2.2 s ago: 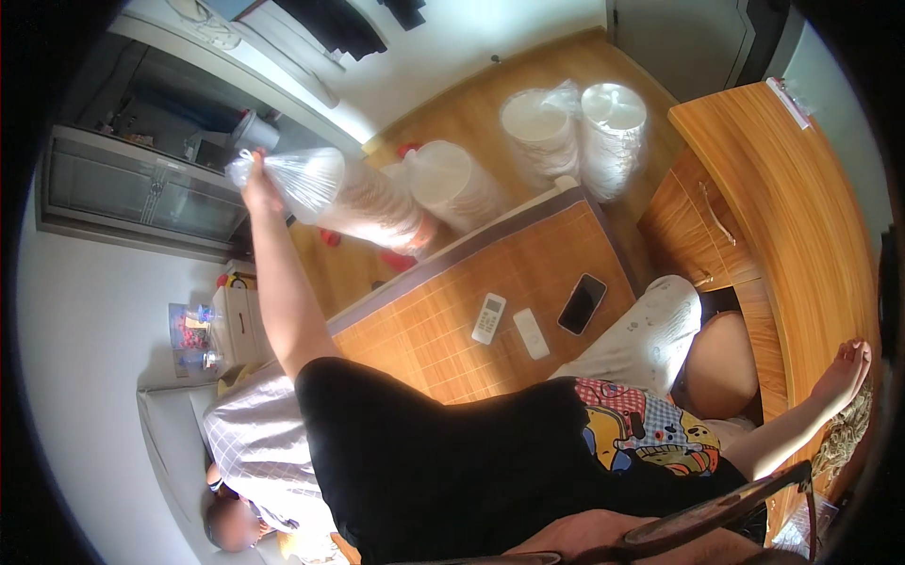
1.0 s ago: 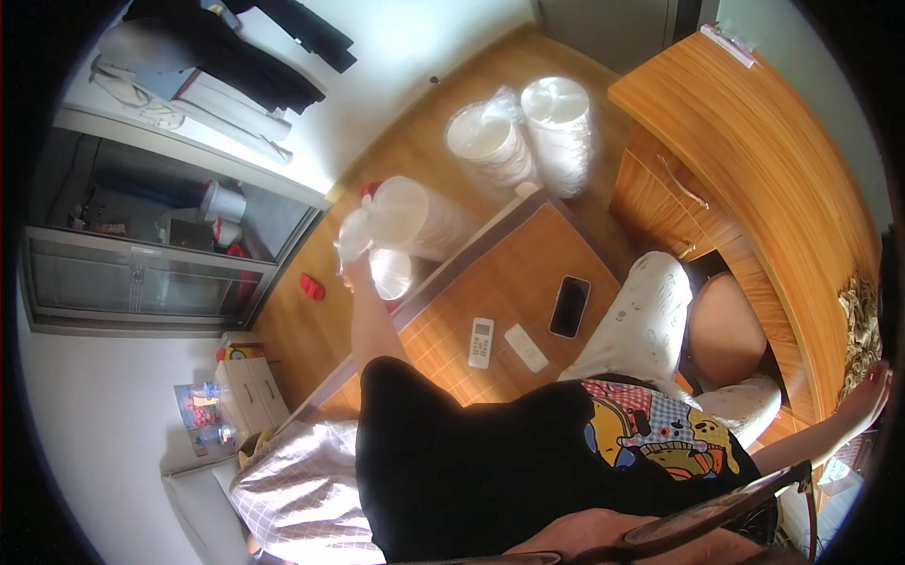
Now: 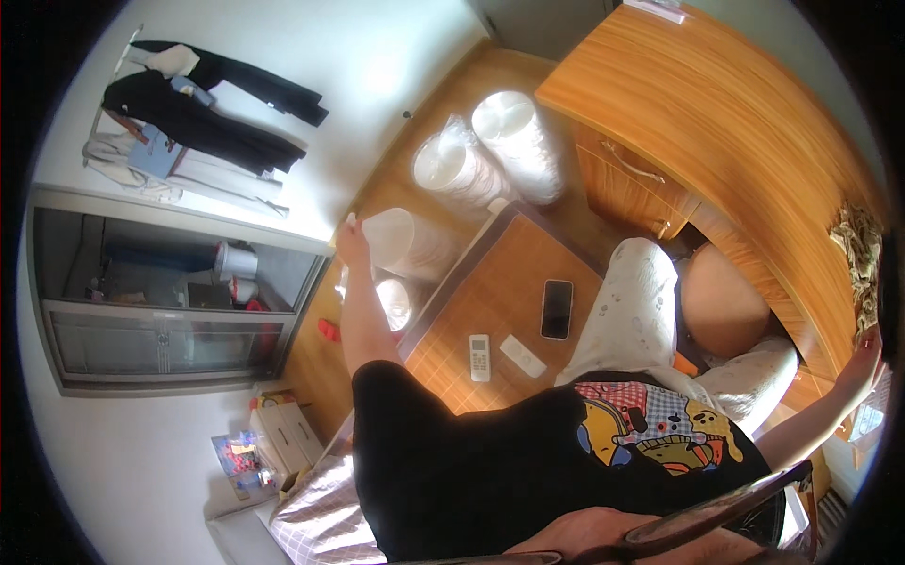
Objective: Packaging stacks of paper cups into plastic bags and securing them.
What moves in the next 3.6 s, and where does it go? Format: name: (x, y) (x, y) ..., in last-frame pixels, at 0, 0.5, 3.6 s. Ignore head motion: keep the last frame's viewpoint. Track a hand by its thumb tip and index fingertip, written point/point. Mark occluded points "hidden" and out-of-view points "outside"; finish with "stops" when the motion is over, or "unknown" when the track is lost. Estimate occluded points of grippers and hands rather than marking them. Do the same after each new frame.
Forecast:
clear plastic bag: (385, 299) (385, 299) (372, 284)
left hand: (358, 218)/(352, 229) (366, 202)/(360, 216) (359, 270)/(355, 282)
right hand: (875, 338)/(873, 326) (872, 365)/(871, 352) (870, 321)/(870, 321)

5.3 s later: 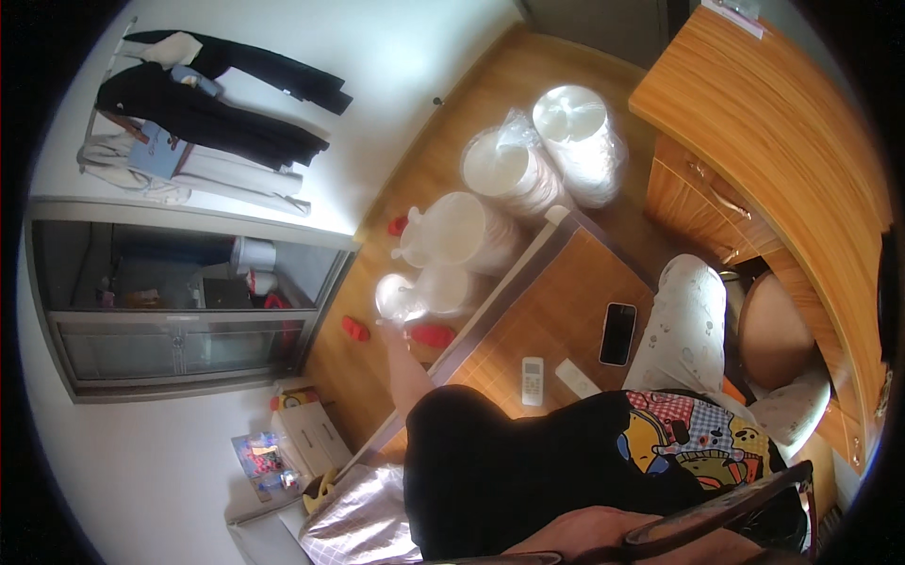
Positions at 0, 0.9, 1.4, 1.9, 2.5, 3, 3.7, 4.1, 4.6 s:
tall stack of paper cups: (410, 297) (399, 337) (346, 298) (341, 312) (699, 290) hidden (794, 542) (770, 493) (781, 436)
clear plastic bag: (400, 298) (379, 335) (317, 298) (298, 309) (650, 250) hidden (814, 525) (785, 475) (767, 438)
left hand: (386, 312)/(390, 312) (294, 277)/(299, 269) (240, 310)/(246, 297) (149, 355)/(143, 342) unknown
right hand: (441, 443)/(448, 433) (321, 337)/(328, 334) (258, 328)/(263, 322) (310, 366)/(299, 361) (804, 443)/(801, 444) (817, 448)/(818, 445) unknown

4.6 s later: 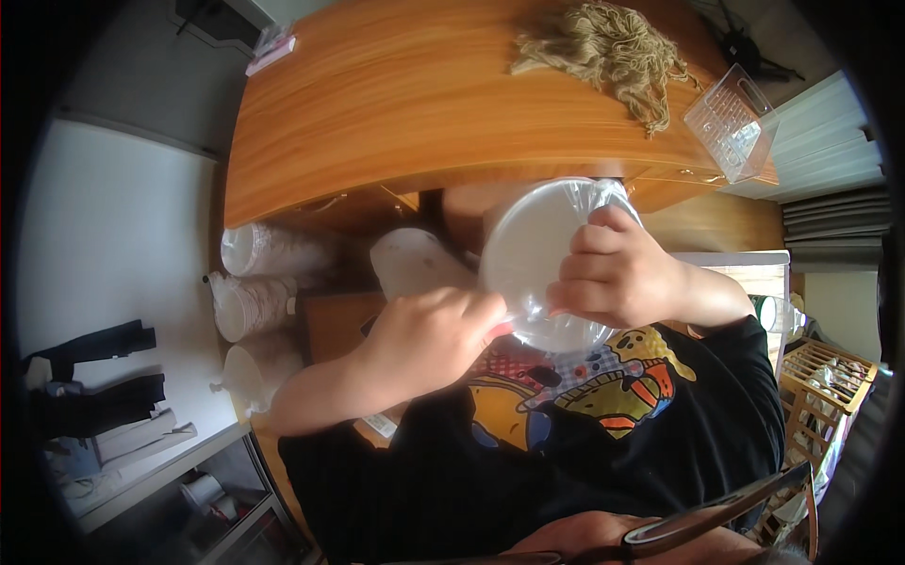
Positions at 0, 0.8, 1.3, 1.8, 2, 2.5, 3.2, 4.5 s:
tall stack of paper cups: (552, 266) (549, 250) (554, 263) (538, 269) (536, 256) (457, 189) (295, 7) (299, 16)
clear plastic bag: (537, 282) (535, 286) (538, 247) (525, 251) (522, 237) (445, 182) (288, 0) (290, 9)
left hand: (501, 328)/(484, 319) (418, 356)/(405, 346) (394, 275)/(398, 203) (440, 287)/(426, 234) (443, 293)/(426, 237) (449, 309)/(430, 267) (316, 105)/(264, 74) (263, 96)/(277, 66)
right hand: (567, 307)/(560, 299) (588, 310)/(580, 289) (658, 246)/(630, 188) (569, 297)/(575, 234) (560, 298)/(564, 230) (526, 298)/(534, 202) (372, 79)/outside (405, 16)/outside

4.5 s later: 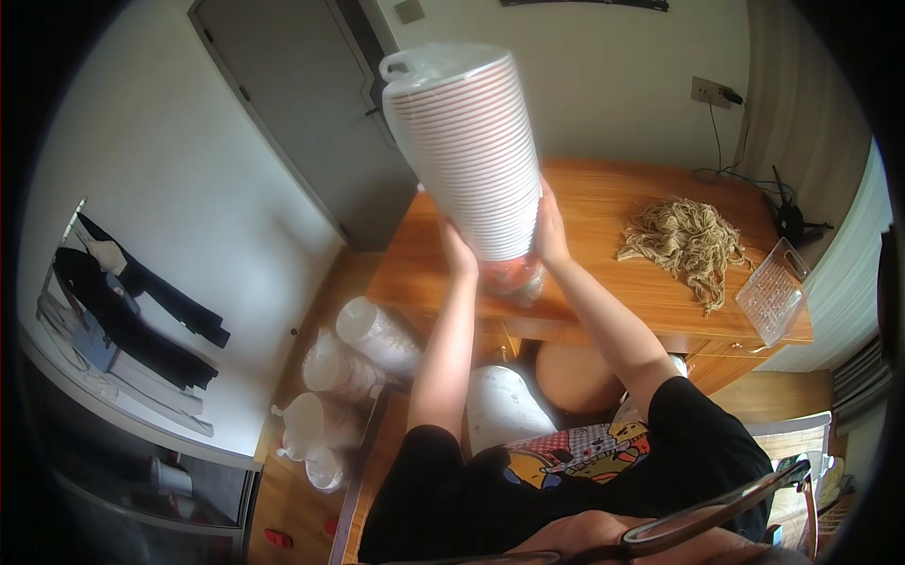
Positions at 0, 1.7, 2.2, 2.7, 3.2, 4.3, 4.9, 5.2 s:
clear plastic bag: (474, 158) (467, 147) (468, 153) (468, 159) (470, 168) (481, 193) (488, 214) (488, 216)
left hand: (439, 213)/(451, 194) (467, 254)/(442, 235) (462, 253)/(452, 236) (451, 251)/(452, 249) (464, 247)/(458, 241) (460, 248)/(451, 242) (454, 250)/(459, 242) (462, 249)/(454, 243)
right hand: (545, 195)/(539, 173) (541, 234)/(556, 205) (540, 231)/(544, 210) (539, 229)/(540, 225) (542, 242)/(551, 207) (541, 230)/(548, 217) (541, 229)/(542, 226) (538, 232)/(550, 213)

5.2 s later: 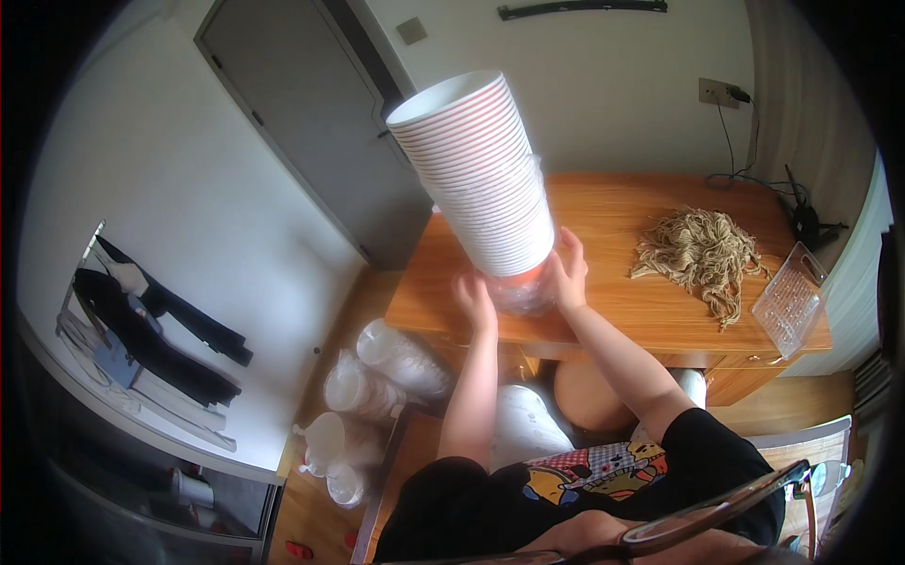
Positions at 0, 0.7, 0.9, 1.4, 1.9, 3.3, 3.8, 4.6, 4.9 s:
clear plastic bag: (501, 237) (503, 247) (505, 249) (507, 254) (511, 261) (515, 289) (510, 291) (499, 277) (497, 276)
left hand: (476, 271)/(468, 265) (473, 272)/(473, 261) (472, 272)/(473, 263) (474, 272)/(468, 263) (474, 272)/(470, 260) (451, 247)/(462, 231) (440, 249)/(451, 235) (413, 117)/(416, 124) (414, 112)/(415, 120)
right hand: (552, 252)/(564, 232) (550, 253)/(556, 231) (550, 253)/(556, 239) (551, 252)/(560, 229) (546, 254)/(558, 240) (555, 222)/(541, 210) (548, 225)/(533, 217) (494, 281)/(494, 250) (496, 277)/(492, 248)

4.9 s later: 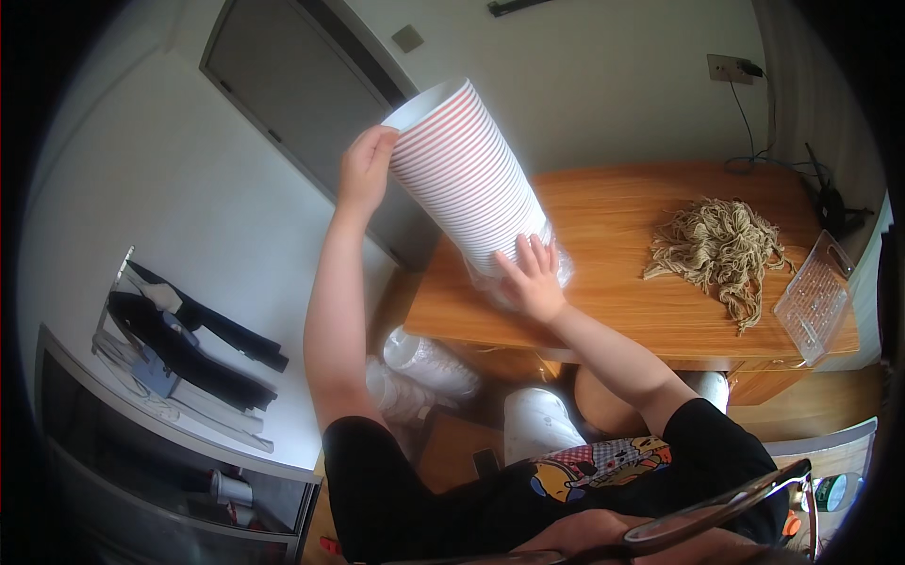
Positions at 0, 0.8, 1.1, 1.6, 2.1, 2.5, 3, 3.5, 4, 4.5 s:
tall stack of paper cups: (474, 188) (470, 190) (491, 215) (474, 198) stops
orange printed paper cup: (436, 116) (350, 71) (390, 138) (553, 296) (604, 317) (593, 329) (607, 349) (603, 355) (609, 356) (628, 352)
left hand: (392, 132)/(397, 138) (280, 102)/(288, 98) (271, 142)/(283, 132) (522, 234)/(522, 228) (557, 355)/(518, 285) (598, 409)/(540, 314) (618, 412)/(570, 323) (609, 424)/(557, 339) (614, 417)/(565, 338) (623, 413)/(585, 338)
right hand: (504, 284)/(495, 256) (505, 283)/(496, 255) (502, 289)/(502, 252) (592, 345)/(601, 247) (630, 379)/(666, 283) (650, 402)/(686, 329) (641, 404)/(632, 391) (630, 416)/(625, 408) (637, 417)/(631, 412) (654, 414)/(651, 407)

